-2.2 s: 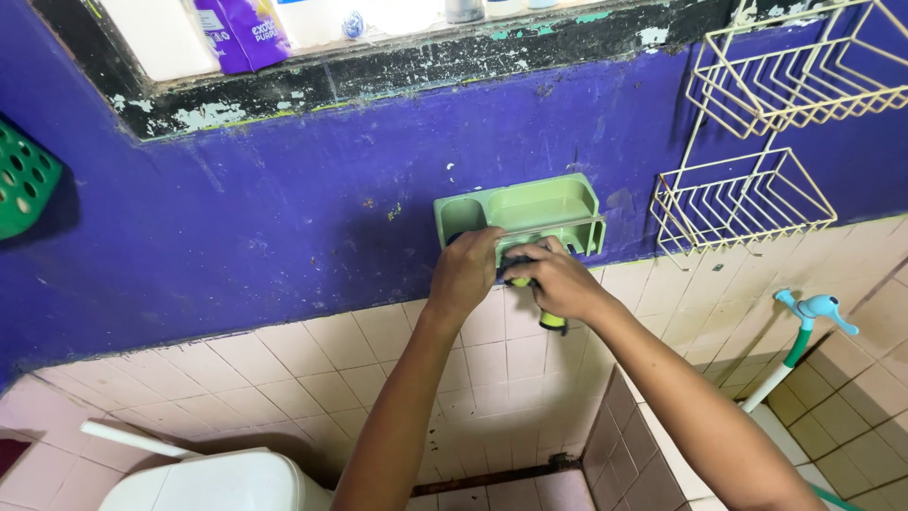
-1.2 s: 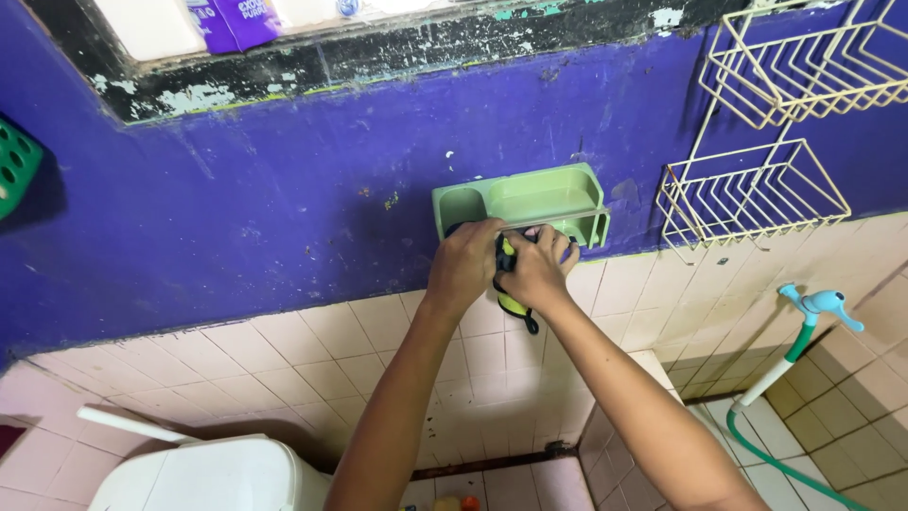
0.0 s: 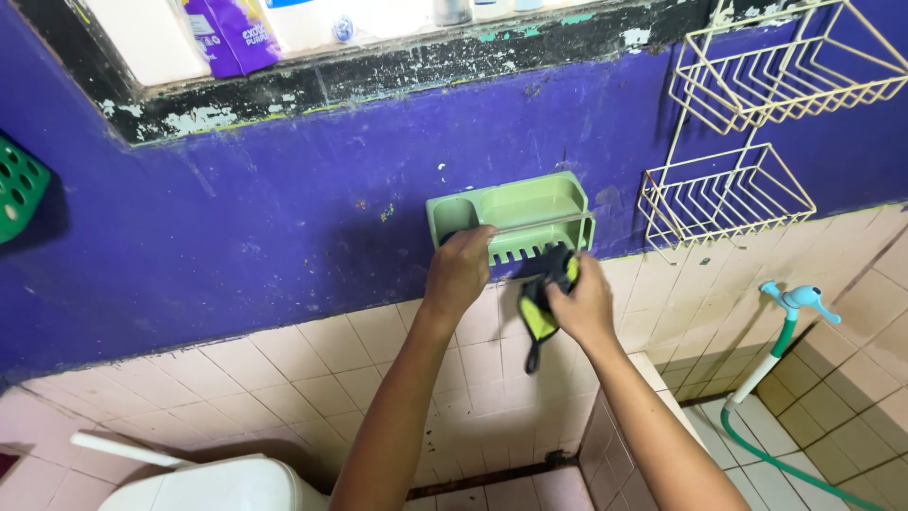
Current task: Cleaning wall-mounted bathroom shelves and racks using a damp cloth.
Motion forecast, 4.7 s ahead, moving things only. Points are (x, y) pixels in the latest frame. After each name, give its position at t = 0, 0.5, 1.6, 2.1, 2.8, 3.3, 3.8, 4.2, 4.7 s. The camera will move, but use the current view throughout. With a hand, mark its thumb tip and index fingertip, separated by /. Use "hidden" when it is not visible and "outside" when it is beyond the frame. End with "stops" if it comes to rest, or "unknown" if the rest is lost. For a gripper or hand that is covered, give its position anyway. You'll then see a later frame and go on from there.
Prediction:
lime-green and dark gray cloth: (543, 295) (505, 287) (541, 298) (552, 306) (548, 293) (548, 274) (545, 282) (504, 299) (526, 306)
right hand: (551, 285)/(569, 257) (508, 293)/(497, 256) (544, 281)/(541, 246) (554, 295)/(549, 263) (552, 282)/(544, 239) (560, 290)/(555, 246) (542, 280)/(549, 234) (499, 290)/(498, 245) (515, 290)/(503, 258)

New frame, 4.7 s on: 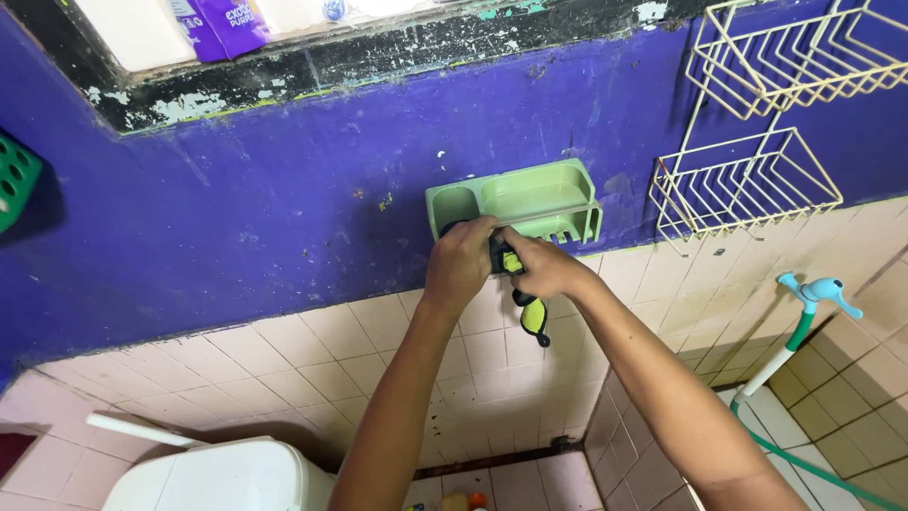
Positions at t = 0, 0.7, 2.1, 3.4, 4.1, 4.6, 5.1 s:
lime-green and dark gray cloth: (525, 298) (545, 306) (555, 256) (549, 278) (517, 274) (538, 305) (549, 330)
clear ribbed hinged shelf cover: (546, 214) (545, 213) (544, 215) (543, 214) (547, 212) (545, 227) (546, 236)
left hand: (484, 235)/(498, 222) (487, 233)/(500, 221) (485, 235)/(500, 223) (486, 232)/(500, 221) (488, 235)/(502, 221) (486, 245)/(501, 236) (496, 259)/(506, 253)
right hand: (513, 282)/(502, 248) (537, 297)/(530, 255) (562, 269)/(552, 237) (564, 264)/(575, 241) (487, 281)/(487, 261) (563, 287)/(575, 259) (557, 300)/(577, 250)

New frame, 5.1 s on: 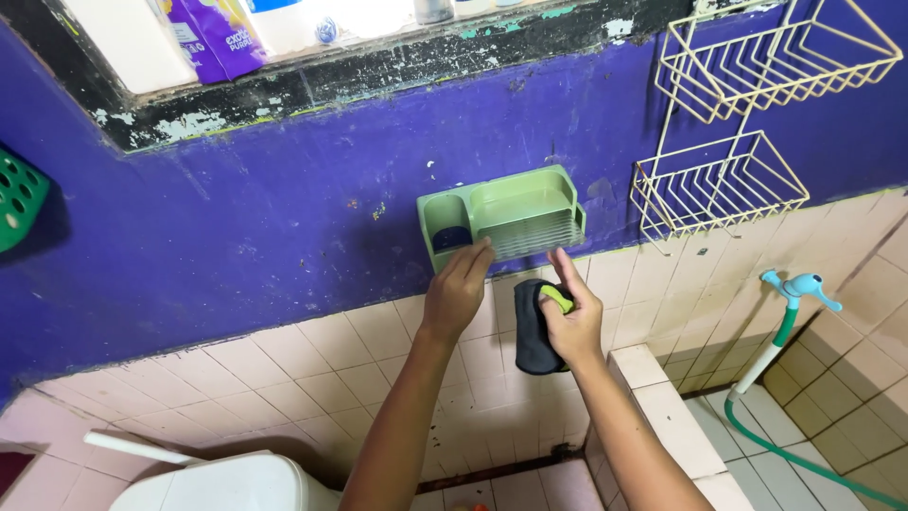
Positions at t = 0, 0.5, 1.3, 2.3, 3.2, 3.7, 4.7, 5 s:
lime-green and dark gray cloth: (536, 326) (540, 334) (540, 324) (530, 271) (526, 271) (527, 272) (489, 291) (506, 354)
left hand: (483, 260)/(492, 253) (484, 271)/(492, 263) (483, 263)/(491, 254) (496, 257)/(511, 236) (497, 258)/(508, 239) (495, 263)/(508, 238) (475, 318)/(469, 297) (500, 337)/(480, 297)
right hand: (543, 298)/(559, 249) (543, 297)/(551, 255) (544, 286)/(546, 251) (536, 221)/(539, 213) (526, 224)/(534, 216) (528, 223)/(539, 215) (491, 281)/(486, 266) (500, 319)/(485, 305)

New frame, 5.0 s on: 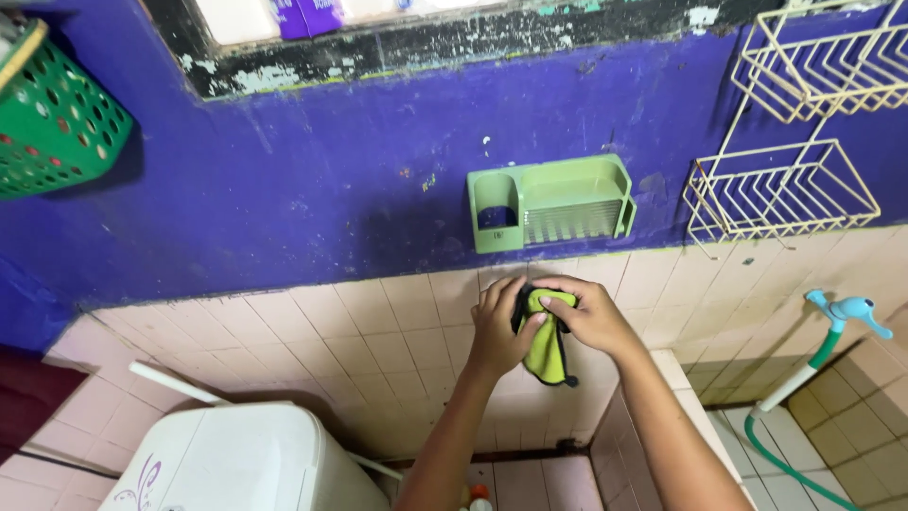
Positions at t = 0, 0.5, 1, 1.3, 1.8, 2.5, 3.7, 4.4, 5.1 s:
lime-green and dark gray cloth: (546, 335) (550, 376) (530, 380) (513, 376) (480, 380) (490, 416) outside outside outside
left hand: (542, 319)/(525, 278) (493, 360)/(497, 356) (479, 362)/(483, 347) (463, 359)/(466, 349) (436, 347)/(442, 334) (480, 384)/(486, 378) outside outside outside
right hand: (545, 300)/(532, 285) (600, 401)/(588, 375) (582, 383)/(588, 368) (554, 389)/(560, 374) (547, 383)/(545, 367) (513, 392)/(514, 390) outside outside outside

